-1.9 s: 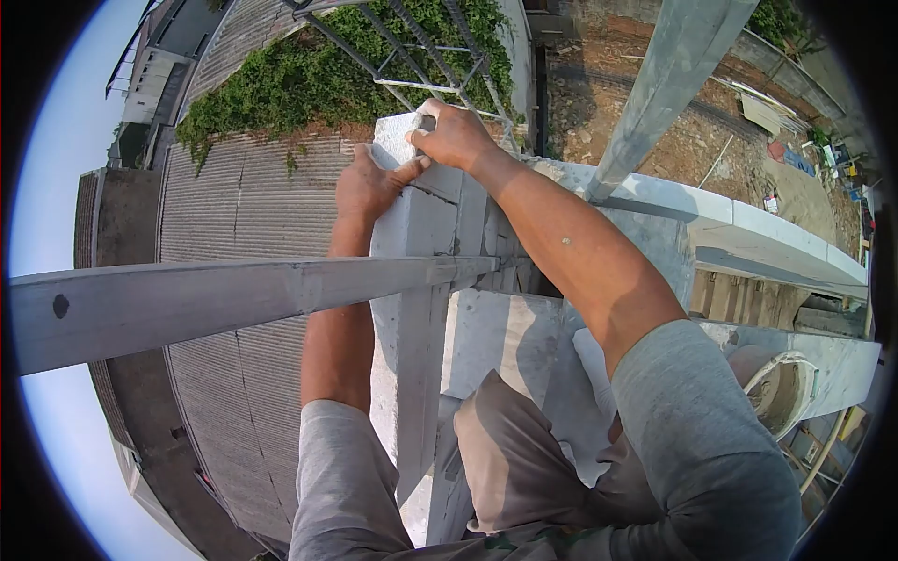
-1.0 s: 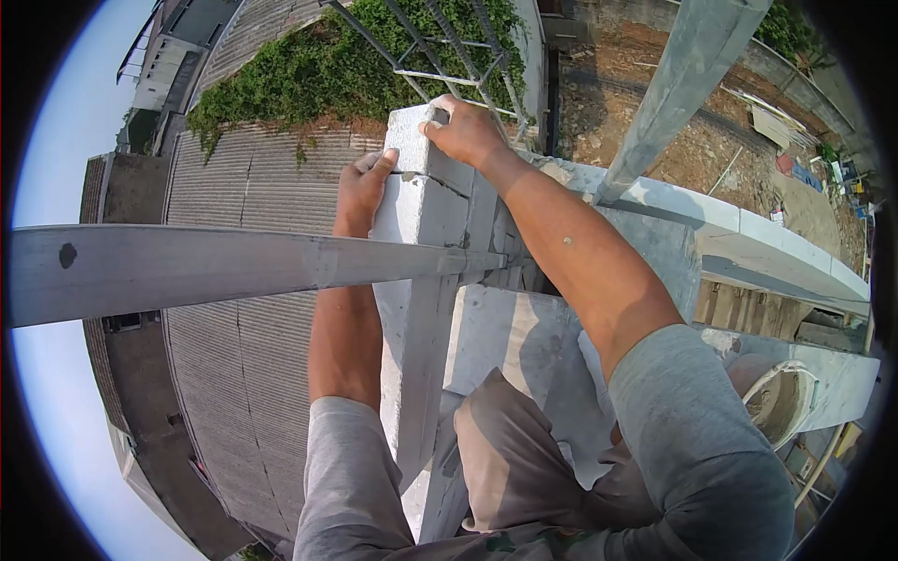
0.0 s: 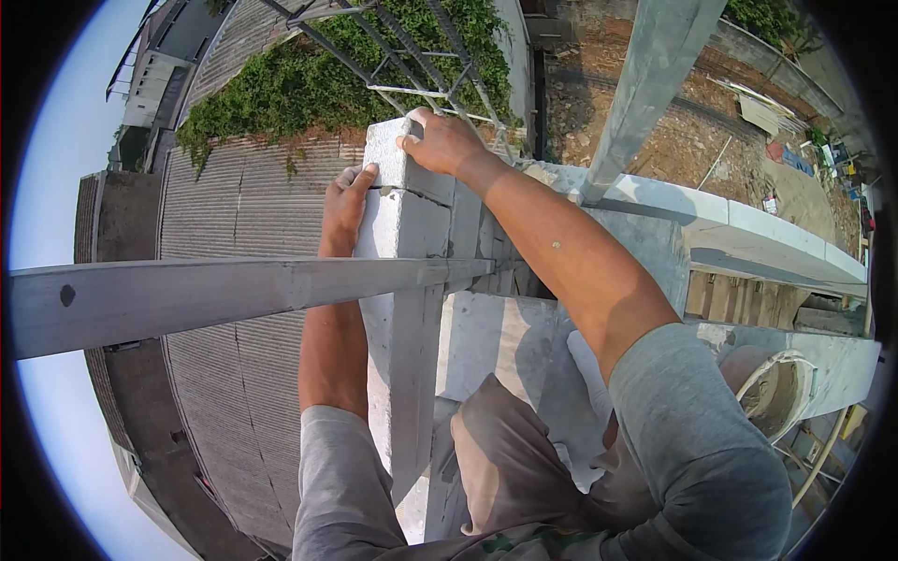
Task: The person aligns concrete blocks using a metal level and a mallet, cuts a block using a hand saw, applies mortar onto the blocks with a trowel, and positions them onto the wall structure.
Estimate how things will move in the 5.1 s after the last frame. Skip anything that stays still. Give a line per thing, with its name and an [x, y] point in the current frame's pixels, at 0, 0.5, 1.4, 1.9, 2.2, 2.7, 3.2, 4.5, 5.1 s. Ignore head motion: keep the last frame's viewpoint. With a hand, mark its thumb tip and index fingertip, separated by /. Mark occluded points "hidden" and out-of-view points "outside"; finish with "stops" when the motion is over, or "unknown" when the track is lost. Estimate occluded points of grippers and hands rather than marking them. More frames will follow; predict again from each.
small cut white concrete block: [404, 157] [411, 157] [271, 186] [242, 319] [258, 352] [283, 357] [279, 366] stops
mortar trowel: hidden hidden [748, 425] [749, 430] [751, 406] [759, 422] [762, 451] [771, 439] [554, 235]
left hand: [373, 166]/[376, 171] [419, 160]/[367, 128] [233, 211]/[247, 203] [249, 351]/[250, 339] [269, 388]/[275, 368] [289, 408]/[299, 382] [306, 388]/[319, 371] [305, 386]/[318, 366] [301, 410]/[312, 384]
right hand: [400, 142]/[418, 116] [483, 179]/[493, 145] [775, 424]/[782, 422] [747, 435]/[753, 433] [739, 426]/[744, 421] [747, 444]/[746, 439] [733, 464]/[729, 463] [737, 454]/[733, 456] [578, 286]/[588, 262]

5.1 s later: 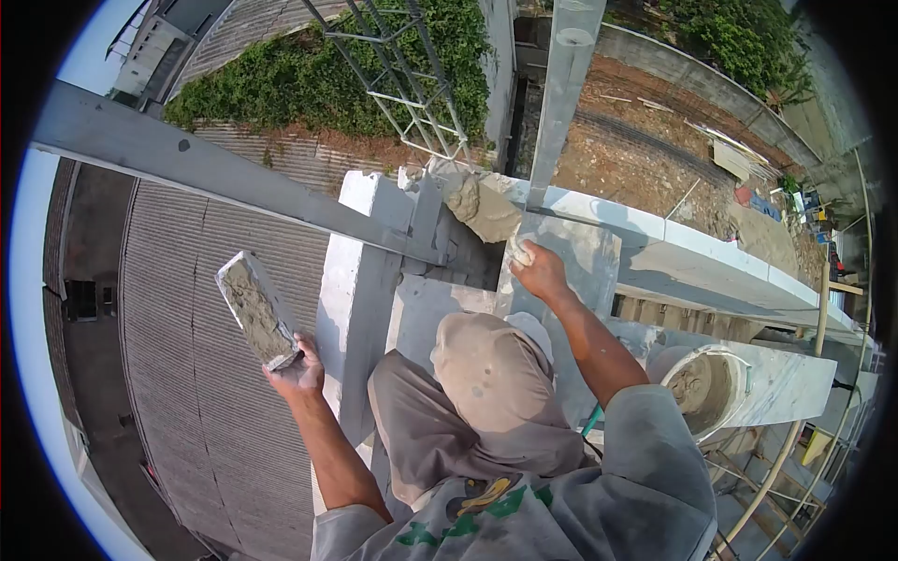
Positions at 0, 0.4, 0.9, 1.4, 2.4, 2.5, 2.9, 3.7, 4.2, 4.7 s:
small cut white concrete block: [258, 310] [260, 323] [261, 319] [264, 318] [266, 313] [265, 313] [266, 312] [271, 316] stops
mortar trowel: [494, 222] [429, 195] [422, 200] [423, 177] [415, 182] [414, 183] [442, 184] [428, 187] [443, 179] [435, 193]
right hand: [511, 265]/[521, 247] [447, 230]/[452, 213] [442, 245]/[444, 226] [439, 226]/[445, 208] [441, 220]/[440, 199] [440, 224]/[440, 202] [457, 231]/[463, 210] [465, 209]/[461, 196] [464, 209]/[466, 193] [457, 200]/[473, 214]

